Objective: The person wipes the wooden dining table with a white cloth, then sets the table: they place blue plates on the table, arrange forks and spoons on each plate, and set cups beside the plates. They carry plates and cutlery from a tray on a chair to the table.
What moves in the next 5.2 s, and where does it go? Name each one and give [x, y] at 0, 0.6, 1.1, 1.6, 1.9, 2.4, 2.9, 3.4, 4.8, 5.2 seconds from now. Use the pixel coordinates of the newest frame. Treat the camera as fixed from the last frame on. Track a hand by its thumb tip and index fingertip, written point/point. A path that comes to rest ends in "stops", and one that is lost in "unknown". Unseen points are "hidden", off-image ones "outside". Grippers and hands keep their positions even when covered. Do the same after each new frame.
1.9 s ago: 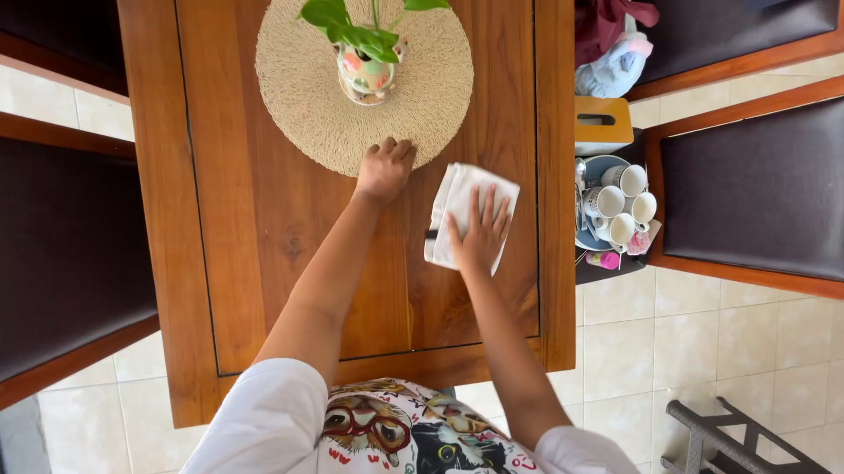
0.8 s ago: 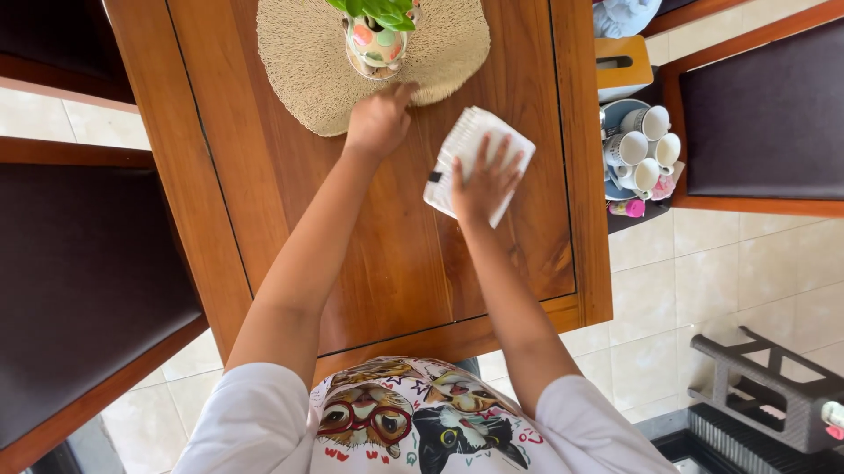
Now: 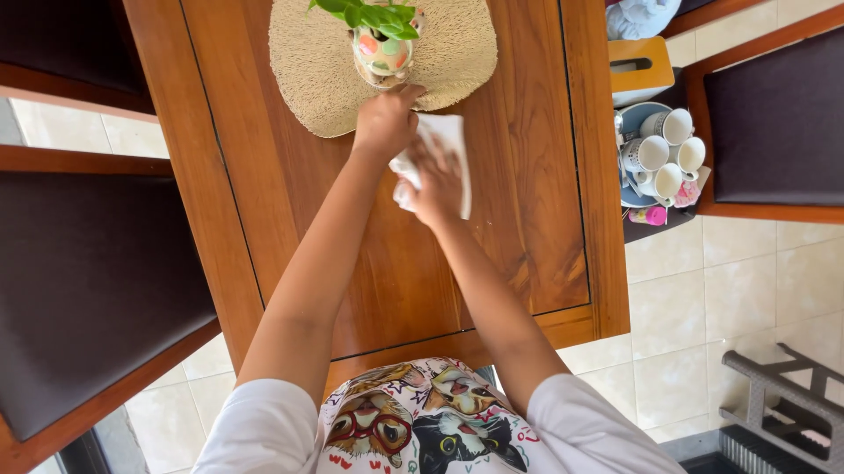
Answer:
white cloth: [433, 166] [270, 216] [482, 243] [422, 156] [421, 174] [333, 289] [495, 306] [424, 339] [390, 343] [554, 280]
round woven placemat: [382, 39] [375, 48] [382, 77] stops
left hand: [408, 113]/[422, 88] [414, 136]/[428, 113] [423, 192]/[412, 149] [401, 195]/[400, 169] [419, 198]/[406, 167] [401, 265]/[358, 244] [539, 319]/[522, 280] [433, 346]/[418, 313] [389, 351]/[378, 321] [547, 288]/[551, 256]
right hand: [402, 181]/[412, 144] [282, 249]/[251, 217] [458, 248]/[470, 216] [399, 162]/[408, 128] [380, 176]/[401, 140] [442, 225]/[424, 199] [488, 331]/[490, 295] [421, 348]/[429, 312] [388, 356]/[391, 328] [544, 293]/[561, 266]

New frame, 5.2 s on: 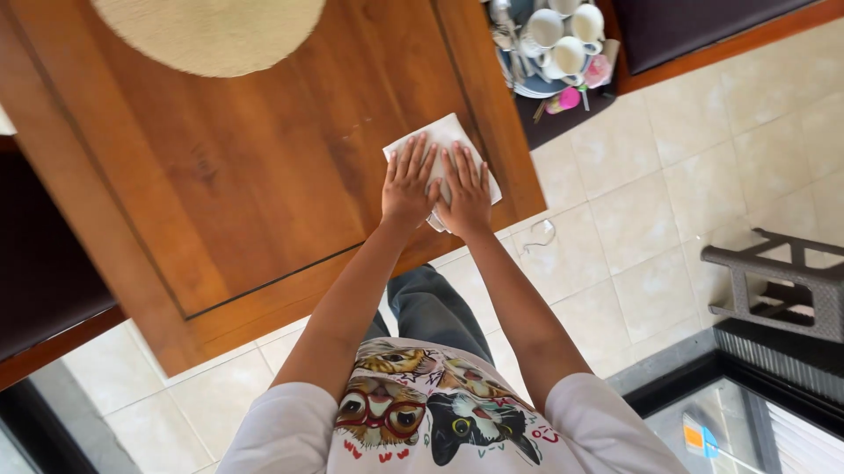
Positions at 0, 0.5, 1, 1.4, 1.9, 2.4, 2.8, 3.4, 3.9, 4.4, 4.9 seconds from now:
white cloth: [442, 169] [503, 186] [450, 172] [357, 172] [296, 140] [210, 233] [114, 141] [157, 223] [144, 203] [182, 294] [122, 199]
left hand: [439, 180]/[433, 144] [503, 202]/[505, 170] [446, 185]/[445, 150] [353, 185]/[335, 152] [292, 155]/[277, 116] [214, 252]/[184, 221] [123, 165]/[86, 130] [161, 238]/[123, 216] [150, 220]/[117, 195] [196, 291]/[153, 274] [126, 191]/[77, 176]
right hand: [435, 186]/[443, 152] [497, 205]/[509, 174] [440, 185]/[453, 151] [354, 190]/[347, 152] [290, 162]/[286, 118] [219, 258]/[190, 219] [127, 173]/[92, 130] [165, 247]/[130, 216] [156, 227]/[129, 189] [210, 315]/[175, 290] [158, 226]/[111, 195]

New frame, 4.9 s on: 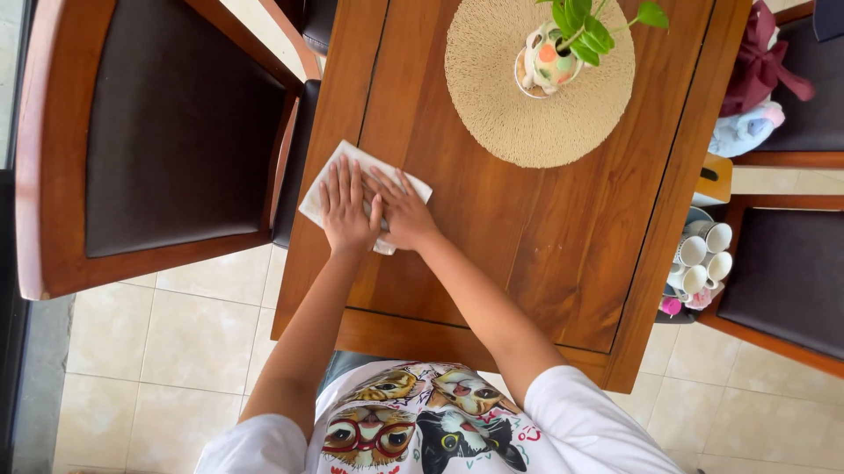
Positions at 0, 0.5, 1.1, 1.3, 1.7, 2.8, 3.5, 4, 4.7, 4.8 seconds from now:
white cloth: [364, 196] [375, 104] [510, 239] [493, 223] [412, 210] [572, 387] [551, 381] [602, 315] [521, 400] [488, 405]
left hand: [376, 196]/[351, 162] [389, 111]/[370, 73] [519, 251]/[523, 212] [500, 226]/[498, 190] [417, 209]/[404, 172] [562, 386]/[567, 347] [522, 370]/[526, 337] [575, 309]/[585, 276] [506, 386]/[507, 352] [476, 382]/[474, 351]
right hand: [367, 229]/[356, 187] [374, 150]/[373, 105] [482, 253]/[513, 220] [461, 237]/[501, 195] [393, 230]/[407, 179] [541, 380]/[569, 355] [512, 364]/[532, 338] [562, 303]/[588, 280] [489, 376]/[516, 352] [468, 394]/[485, 361]

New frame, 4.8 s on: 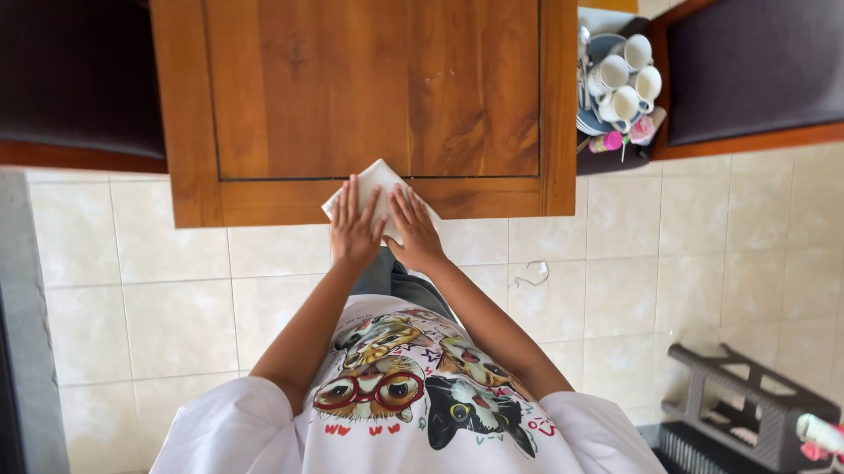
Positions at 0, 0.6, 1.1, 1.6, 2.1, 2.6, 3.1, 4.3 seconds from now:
white cloth: [381, 208] [280, 186] outside outside outside hidden hidden hidden
plain white mug: [621, 104] [621, 104] [621, 104] [621, 104] [621, 104] [621, 104] [621, 104] [603, 120]
left hand: [388, 215]/[377, 184] [294, 173]/[271, 150] outside outside [244, 73]/[247, 68] [525, 192]/[528, 182] [606, 144]/[598, 135] [601, 132]/[600, 139]
right hand: [387, 235]/[392, 193] [301, 196]/[284, 159] outside outside [333, 182]/[342, 164] [517, 216]/[528, 204] [630, 173]/[634, 165] [642, 104]/[636, 113]

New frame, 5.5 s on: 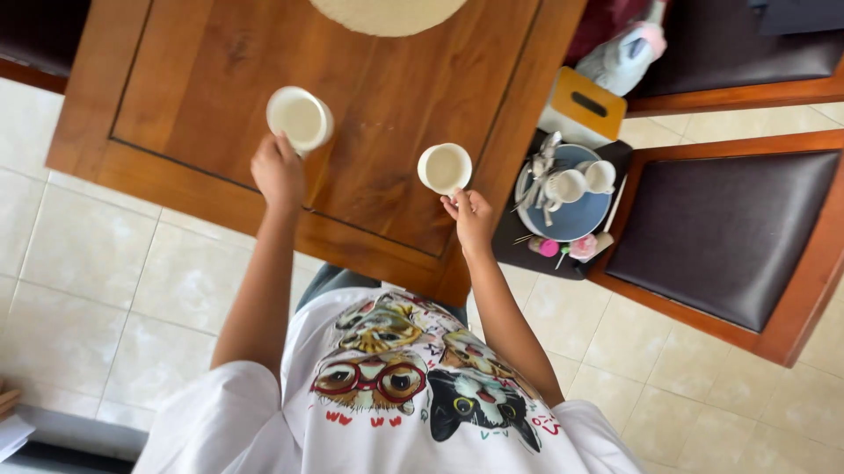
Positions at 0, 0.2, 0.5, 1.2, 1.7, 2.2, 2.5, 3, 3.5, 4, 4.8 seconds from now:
plain white mug: [299, 120] [197, 87] [144, 68] [138, 57] [135, 50] [135, 48] [131, 54] [127, 54] [126, 56] [126, 57] [172, 48]
plain white mug: [444, 169] [422, 171] [433, 179] [431, 178] [428, 164] [429, 166] [428, 165] [427, 164] [430, 167] [431, 167] [435, 161]
left hand: [282, 129]/[289, 147] [179, 96]/[194, 119] [123, 74]/[142, 104] [115, 64]/[135, 92] [113, 54]/[135, 86] [113, 52]/[131, 86] [105, 59]/[123, 94] [115, 83]/[123, 92] [116, 87]/[125, 92] [111, 89]/[125, 90] [489, 222]/[498, 211]
right hand: [460, 187]/[455, 201] [438, 193]/[432, 207] [448, 203]/[441, 217] [444, 201]/[436, 218] [440, 187]/[431, 203] [438, 189]/[430, 204] [440, 189]/[431, 203] [424, 190]/[425, 199] [429, 197]/[425, 198] [427, 199]/[420, 199] [495, 228]/[500, 221]

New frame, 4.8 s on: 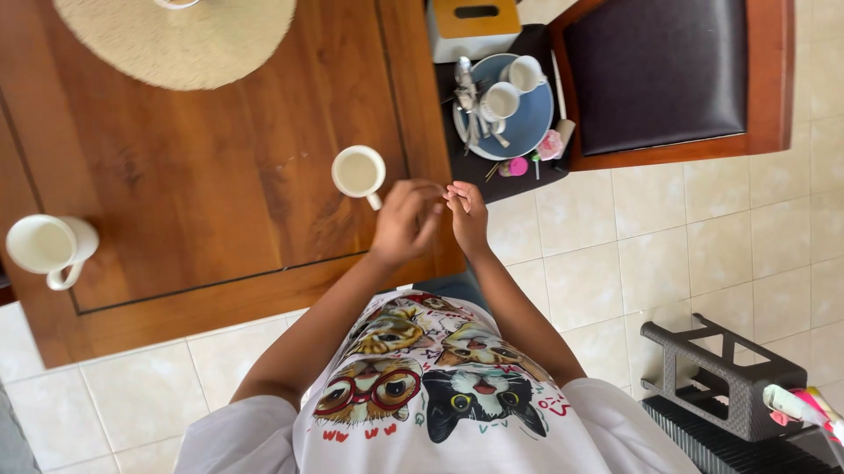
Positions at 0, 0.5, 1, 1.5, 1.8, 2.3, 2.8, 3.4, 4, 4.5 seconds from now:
white patterned cup: [500, 101] [500, 101] [512, 100] [527, 98] [562, 103] outside outside outside outside outside
white patterned cup: [524, 74] [524, 74] [532, 77] [545, 81] [587, 83] outside outside outside outside outside
left hand: [432, 203]/[432, 189] [492, 147]/[478, 140] [501, 136]/[505, 139] [510, 129]/[516, 139] [539, 133]/[543, 142] [814, 105]/[795, 114] outside outside outside outside
right hand: [453, 192]/[455, 183] [532, 104]/[537, 96] [541, 85]/[536, 85] [551, 96]/[546, 104] [589, 103]/[579, 112] outside outside outside outside outside

